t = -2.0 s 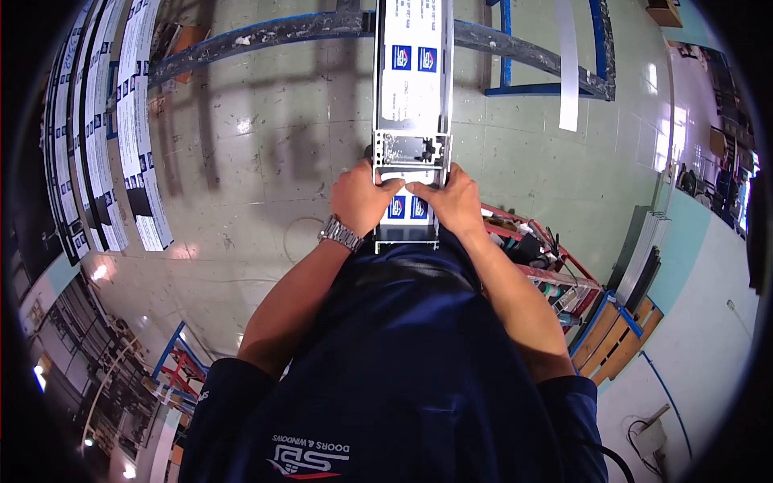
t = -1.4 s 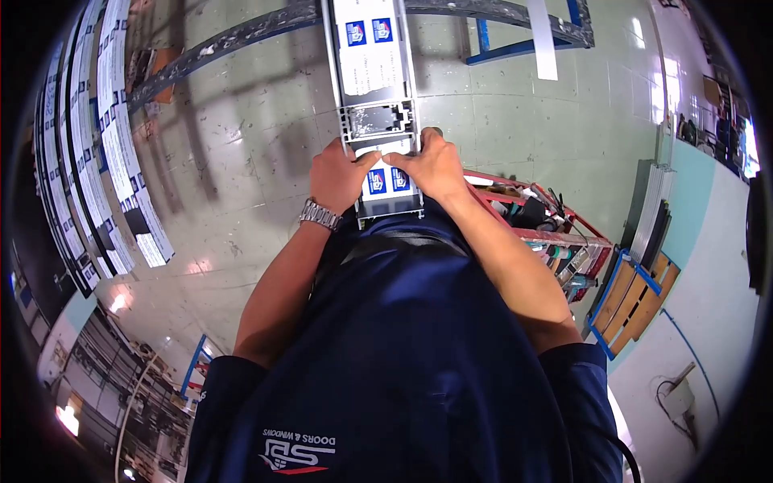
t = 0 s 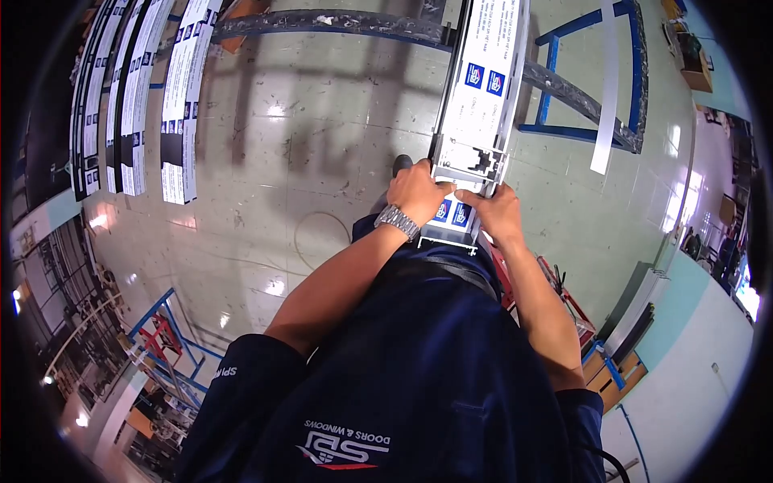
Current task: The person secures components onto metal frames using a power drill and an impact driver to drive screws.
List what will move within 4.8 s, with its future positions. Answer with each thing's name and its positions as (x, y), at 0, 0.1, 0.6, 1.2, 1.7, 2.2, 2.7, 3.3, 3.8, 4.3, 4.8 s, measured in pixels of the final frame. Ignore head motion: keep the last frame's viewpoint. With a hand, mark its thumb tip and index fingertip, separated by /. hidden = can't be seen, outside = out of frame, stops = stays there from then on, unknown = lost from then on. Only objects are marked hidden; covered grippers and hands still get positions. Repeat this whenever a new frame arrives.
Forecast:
teal cordless drill: (552, 361) (552, 361) (552, 361) (552, 361) (552, 361) (551, 361) (552, 369) (579, 333) (570, 246) (579, 228) (571, 213)
left hand: (452, 187)/(429, 181) (451, 188)/(428, 181) (455, 187)/(428, 186) (451, 188)/(427, 183) (423, 172)/(403, 177) (508, 306)/(512, 288) (446, 300)/(438, 281) (457, 187)/(431, 117) (457, 176)/(451, 134) stops
right hand: (460, 192)/(477, 187) (461, 192)/(476, 186) (460, 193)/(477, 189) (461, 191)/(480, 190) (530, 293)/(536, 288) (541, 370)/(552, 370) (545, 377)/(557, 379) (554, 346)/(557, 340) (541, 270)/(547, 252) (546, 256)/(560, 234) (555, 244)/(551, 211)

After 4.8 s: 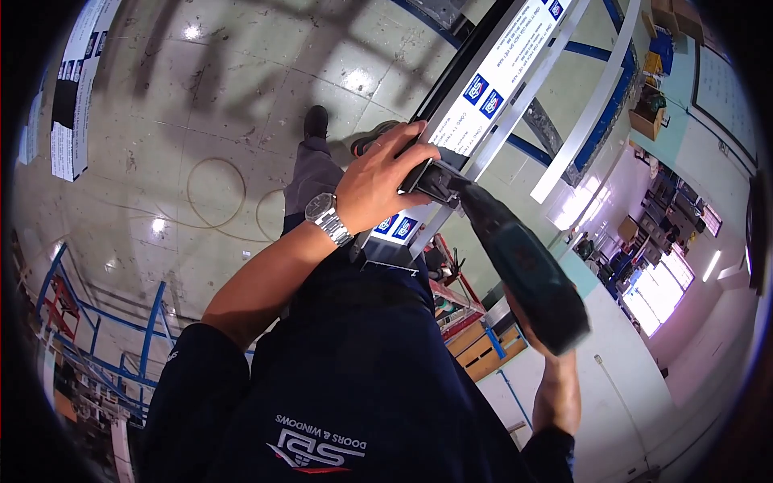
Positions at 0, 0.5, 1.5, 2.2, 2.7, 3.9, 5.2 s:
teal cordless drill: (528, 272) (525, 261) (523, 267) (526, 266) (524, 265) (543, 305) (506, 288)
right hand: (508, 297)/(516, 272) (521, 286)/(524, 251) (517, 285)/(519, 261) (517, 283)/(520, 256) (516, 280)/(517, 254) (521, 326)/(530, 297) (498, 302)/(501, 276)

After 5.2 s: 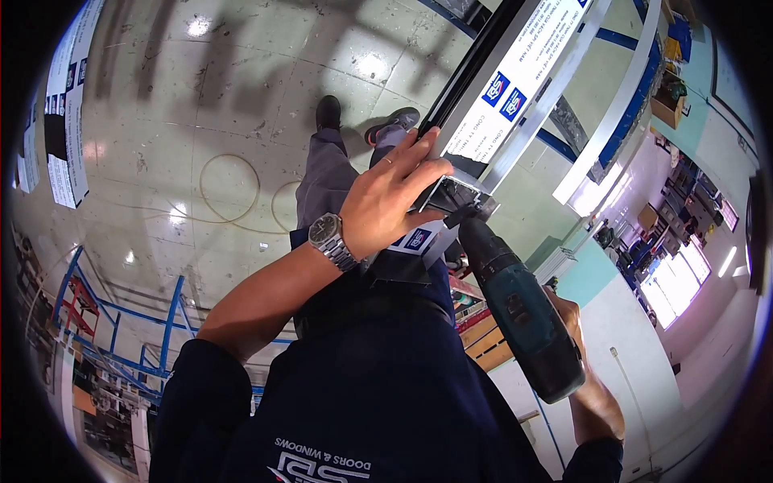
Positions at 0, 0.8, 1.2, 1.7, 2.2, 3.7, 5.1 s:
teal cordless drill: (522, 314) (522, 313) (523, 310) (520, 301) (525, 308) (466, 319) (467, 328)
gray pneumatic impact driver: hidden hidden hidden hidden hidden (457, 353) (434, 327)
left hand: (433, 212)/(446, 169) (434, 211)/(448, 168) (434, 211)/(450, 168) (440, 214)/(452, 171) (440, 216)/(450, 174) (481, 338)/(485, 334) (476, 311)/(475, 307)
right hand: (512, 329)/(517, 301) (514, 328)/(518, 301) (514, 327)/(522, 310) (517, 346)/(537, 308) (545, 355)/(557, 322) (460, 326)/(473, 328) (403, 306)/(414, 306)

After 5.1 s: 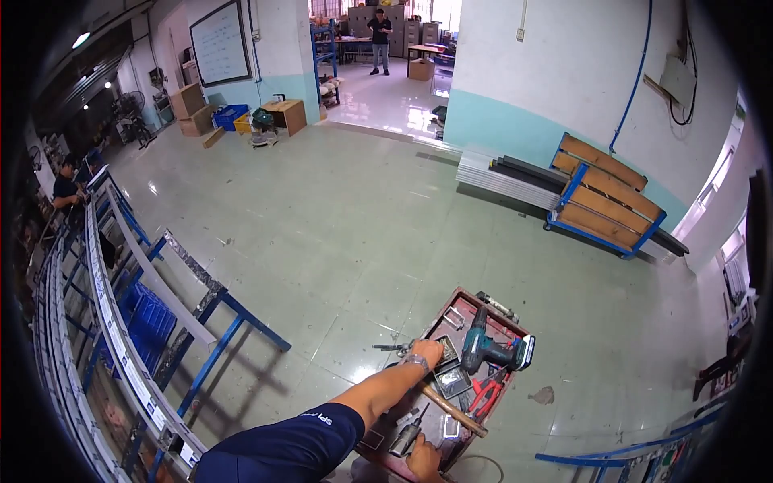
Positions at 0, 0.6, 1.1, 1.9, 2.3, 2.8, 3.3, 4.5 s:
gray pneumatic impact driver: (407, 440) outside outside (160, 455) (158, 447) (154, 433) (157, 429) (147, 431)
silver screw: hidden (278, 444) (188, 463) (156, 457) (163, 446) (169, 437) (170, 437) hidden
silver screw: hidden (263, 436) (178, 462) (151, 454) (152, 456) (152, 457) (153, 459) (162, 459)
left hand: (439, 353)/(436, 354) (260, 442)/(268, 443) (180, 464)/(183, 460) (150, 454)/(157, 455) (159, 443)/(163, 444) (167, 435)/(169, 432) (150, 453)/(149, 446) (162, 456)/(158, 447)
right hand: (411, 456)/(423, 439) outside/(389, 478) outside outside/(191, 466) (190, 472)/(179, 455) (171, 459)/(172, 449) (160, 437)/(159, 427) (146, 440)/(149, 427)

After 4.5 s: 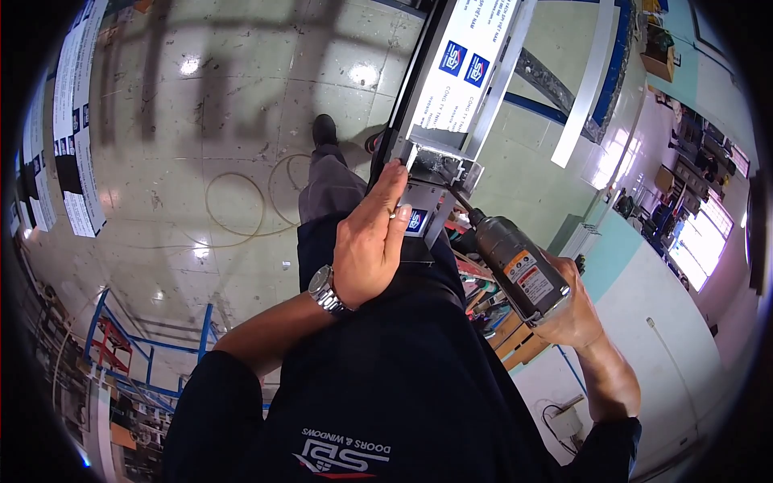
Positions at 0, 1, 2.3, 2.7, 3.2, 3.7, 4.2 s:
gray pneumatic impact driver: (519, 268) (549, 338) (541, 305) (554, 289) (553, 266) (542, 251) (544, 249)
silver screw: (394, 216) (430, 206) (476, 184) (474, 178) (465, 169) (457, 163) (459, 164)
left hand: (403, 210)/(401, 168) (438, 222)/(445, 212) (474, 179)/(487, 189) (470, 168)/(491, 183) (404, 197)/(401, 151) (404, 186)/(399, 152) (403, 185)/(400, 151)
right hand: (514, 305)/(521, 252) (524, 356)/(524, 321) (504, 333)/(513, 312) (524, 325)/(532, 302) (543, 301)/(547, 255) (535, 291)/(532, 242) (538, 293)/(536, 231)

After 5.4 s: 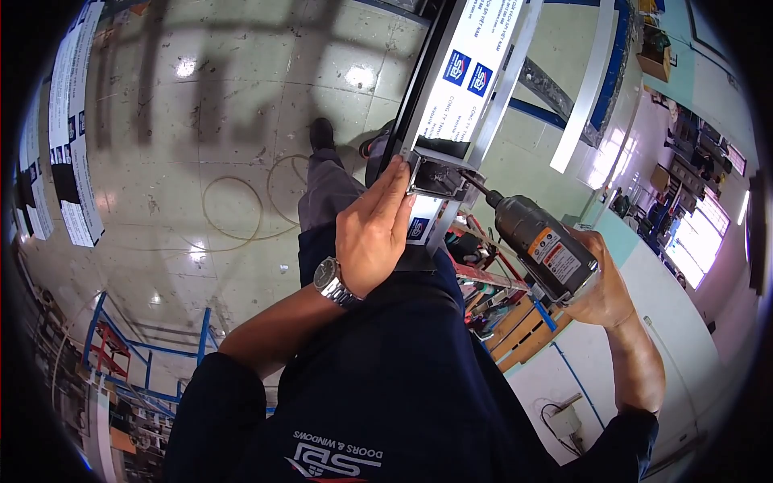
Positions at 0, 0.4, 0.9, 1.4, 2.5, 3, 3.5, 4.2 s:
gray pneumatic impact driver: (545, 249) (543, 243) (552, 250) (445, 307) (490, 206) stops
red tool cart: (486, 278) (486, 278) (486, 278) (486, 278) (473, 285) (501, 248) (516, 204) (505, 191)
left hand: (408, 197)/(405, 162) (409, 196)/(406, 162) (413, 201)/(412, 167) (391, 188)/(385, 164) (463, 267)/(461, 251) (479, 225)/(474, 209) (494, 174)/(478, 159) (496, 260)/(499, 236)
right hand: (532, 306)/(550, 232) (537, 302)/(550, 234) (578, 362)/(586, 321) (445, 330)/(456, 327) (429, 319)/(433, 316) (465, 289)/(471, 285) (491, 254)/(497, 248) (480, 243)/(485, 240)

